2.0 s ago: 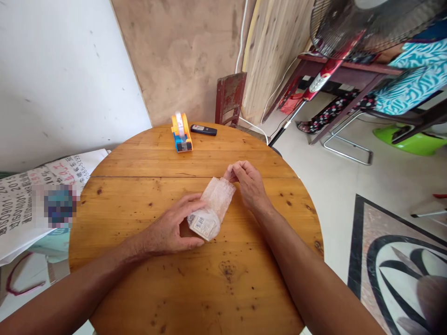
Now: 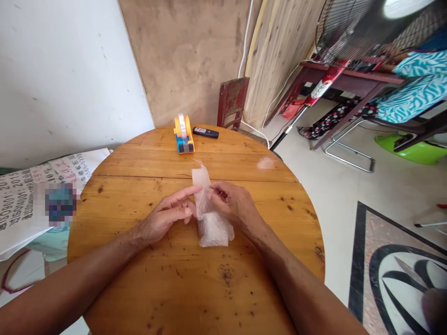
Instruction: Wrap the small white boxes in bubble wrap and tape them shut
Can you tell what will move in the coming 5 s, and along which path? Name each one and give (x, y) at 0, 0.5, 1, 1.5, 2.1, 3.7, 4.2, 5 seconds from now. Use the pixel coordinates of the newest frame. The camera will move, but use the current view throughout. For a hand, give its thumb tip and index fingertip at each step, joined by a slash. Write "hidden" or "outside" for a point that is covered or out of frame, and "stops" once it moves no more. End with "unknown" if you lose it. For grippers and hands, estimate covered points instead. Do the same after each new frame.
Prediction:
bubble wrap sheet: (210, 212) (210, 203) (209, 200) (207, 200) (210, 198) (210, 199) (207, 223) (205, 216)
left hand: (193, 209)/(203, 188) (185, 196)/(191, 184) (191, 199)/(196, 187) (187, 195)/(188, 171) (188, 196)/(185, 195) (186, 212)/(185, 208) (187, 261)/(187, 264) (193, 248)/(202, 195)
right hand: (212, 195)/(211, 193) (224, 182)/(230, 190) (214, 184)/(215, 171) (216, 177)/(213, 186) (216, 180)/(215, 185) (224, 177)/(224, 175) (228, 182)/(226, 175) (236, 180)/(237, 168)

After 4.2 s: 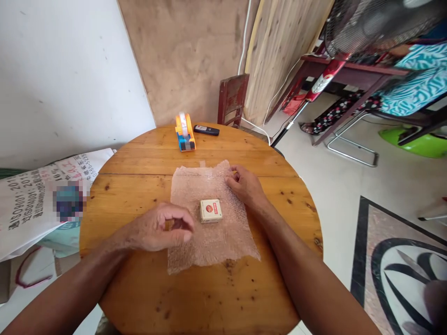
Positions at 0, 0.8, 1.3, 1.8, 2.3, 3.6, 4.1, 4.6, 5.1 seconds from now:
small white box with red logo: (211, 210) (211, 210) (209, 210) (278, 198) stops
bubble wrap sheet: (210, 218) (208, 210) (207, 215) (206, 214) (201, 210) (199, 203) (196, 202) (194, 199) (198, 200)
left hand: (192, 250)/(192, 253) (197, 241)/(204, 190) (201, 253)/(204, 190) (198, 254)/(209, 201) (196, 255)/(205, 195) (185, 236)/(190, 186) (182, 230)/(189, 186) (185, 210)/(189, 181) (185, 218)/(188, 184)
right hand: (229, 178)/(227, 171) (237, 176)/(238, 164) (214, 219)/(202, 203) (280, 206)/(277, 184) (214, 239)/(202, 193) (219, 212)/(217, 186) (213, 212)/(215, 189) (212, 210)/(215, 188) (216, 211)/(218, 189)

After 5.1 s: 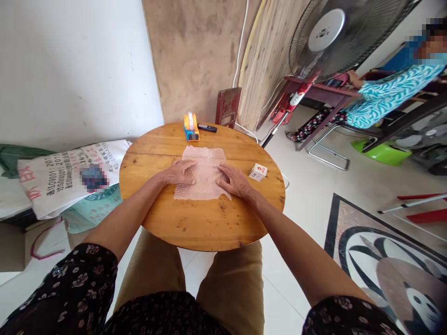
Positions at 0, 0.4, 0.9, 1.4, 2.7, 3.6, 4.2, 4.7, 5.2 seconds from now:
small white box with red logo: (258, 172) (258, 172) (258, 172) (258, 172) (207, 177) stops
bubble wrap sheet: (203, 173) (205, 175) (204, 174) (207, 178) (207, 178) (206, 178) (205, 171) (202, 163) (201, 155)
left hand: (195, 182)/(196, 163) (194, 182)/(197, 163) (193, 182)/(198, 165) (206, 201)/(210, 180) (192, 187)/(201, 164) (191, 187)/(202, 167) (197, 182)/(208, 165) (205, 186)/(208, 171) (204, 173)/(205, 175)
right hand: (216, 180)/(217, 167) (219, 180)/(220, 167) (230, 177)/(223, 170) (237, 174)/(232, 169) (212, 183)/(207, 172) (212, 182)/(208, 166) (218, 194)/(214, 198) (217, 172)/(217, 177) (209, 166)/(201, 169)

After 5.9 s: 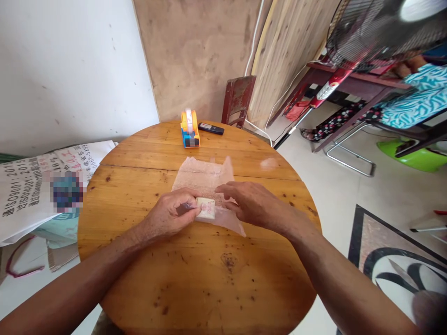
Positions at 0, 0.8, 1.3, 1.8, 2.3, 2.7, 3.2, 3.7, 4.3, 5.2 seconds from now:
small white box with red logo: (205, 208) (207, 200) (206, 205) (206, 205) (206, 205) (206, 205) (202, 205) (194, 202) (193, 203) (202, 205)
bubble wrap sheet: (207, 192) (208, 193) (211, 190) (214, 192) (211, 190) (211, 189) (211, 182) (203, 186) (204, 187) (219, 185)
left hand: (198, 209)/(194, 213) (196, 211)/(194, 215) (199, 202)/(197, 204) (207, 198)/(201, 201) (207, 198)/(204, 190) (207, 199)/(206, 190) (208, 197)/(207, 188) (183, 194)/(187, 179) (181, 198)/(171, 198) (207, 206)/(207, 203)
right hand: (229, 202)/(217, 198) (213, 211)/(206, 194) (221, 222)/(217, 196) (222, 201)/(227, 205) (221, 197)/(222, 198) (221, 198)/(223, 196) (212, 209)/(210, 208) (207, 213)/(201, 206) (205, 210)/(201, 206) (224, 208)/(214, 207)

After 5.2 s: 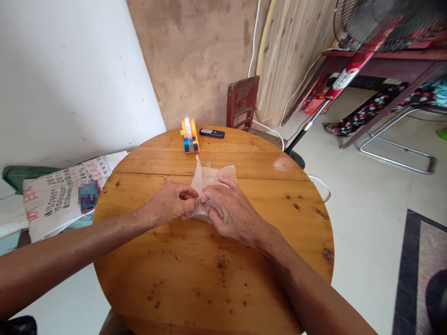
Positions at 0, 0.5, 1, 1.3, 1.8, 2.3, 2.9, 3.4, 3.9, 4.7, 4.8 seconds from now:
small white box with red logo: (199, 206) (204, 207) (208, 209) (208, 210) hidden hidden hidden hidden (208, 213) stops
bubble wrap sheet: (210, 186) (216, 195) (210, 193) (208, 195) (205, 192) (197, 190) (196, 188) (197, 191) (200, 193) (203, 196) (204, 195)
left hand: (198, 207)/(200, 204) (198, 205)/(202, 204) (198, 209)/(201, 211) (200, 208)/(205, 206) (203, 208)/(207, 211) (202, 206)/(206, 185) (197, 209)/(199, 180) (202, 210)/(201, 183) (200, 210)/(206, 200) stops
right hand: (215, 209)/(204, 207) (229, 198)/(236, 194) (221, 205)/(235, 184) (224, 207)/(229, 185) (209, 199)/(216, 183) (203, 199)/(210, 182) (204, 211)/(201, 186) (206, 202)/(201, 183) (212, 179)/(209, 175) (194, 169)/(193, 164) (197, 164)/(195, 164)

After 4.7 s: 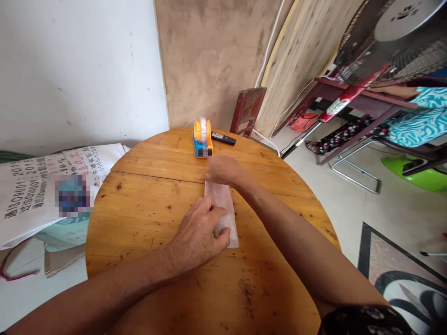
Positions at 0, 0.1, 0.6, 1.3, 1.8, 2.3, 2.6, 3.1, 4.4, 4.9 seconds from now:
small white box with red logo: (225, 230) (226, 230) (227, 230) (227, 230) (227, 235) (222, 224) (219, 223) (217, 220) (220, 224) (218, 227)
bubble wrap sheet: (221, 210) (222, 209) (224, 206) (222, 207) (221, 208) (224, 205) (222, 211) (220, 218) stops
left hand: (223, 227)/(227, 220) (224, 227)/(227, 220) (224, 227)/(224, 219) (224, 225)/(230, 212) (234, 244)/(232, 229) (221, 230)/(224, 221) (219, 228)/(222, 219) (218, 224)/(209, 220) (222, 224)/(222, 214) (220, 207)/(223, 213)
right hand: (208, 177)/(207, 172) (212, 172)/(210, 172) (214, 167)/(217, 170) (217, 183)/(217, 174) (218, 181)/(218, 169) (227, 188)/(227, 172) (232, 208)/(233, 190) (232, 218)/(232, 197) (234, 219)/(236, 194) (221, 231)/(231, 188)

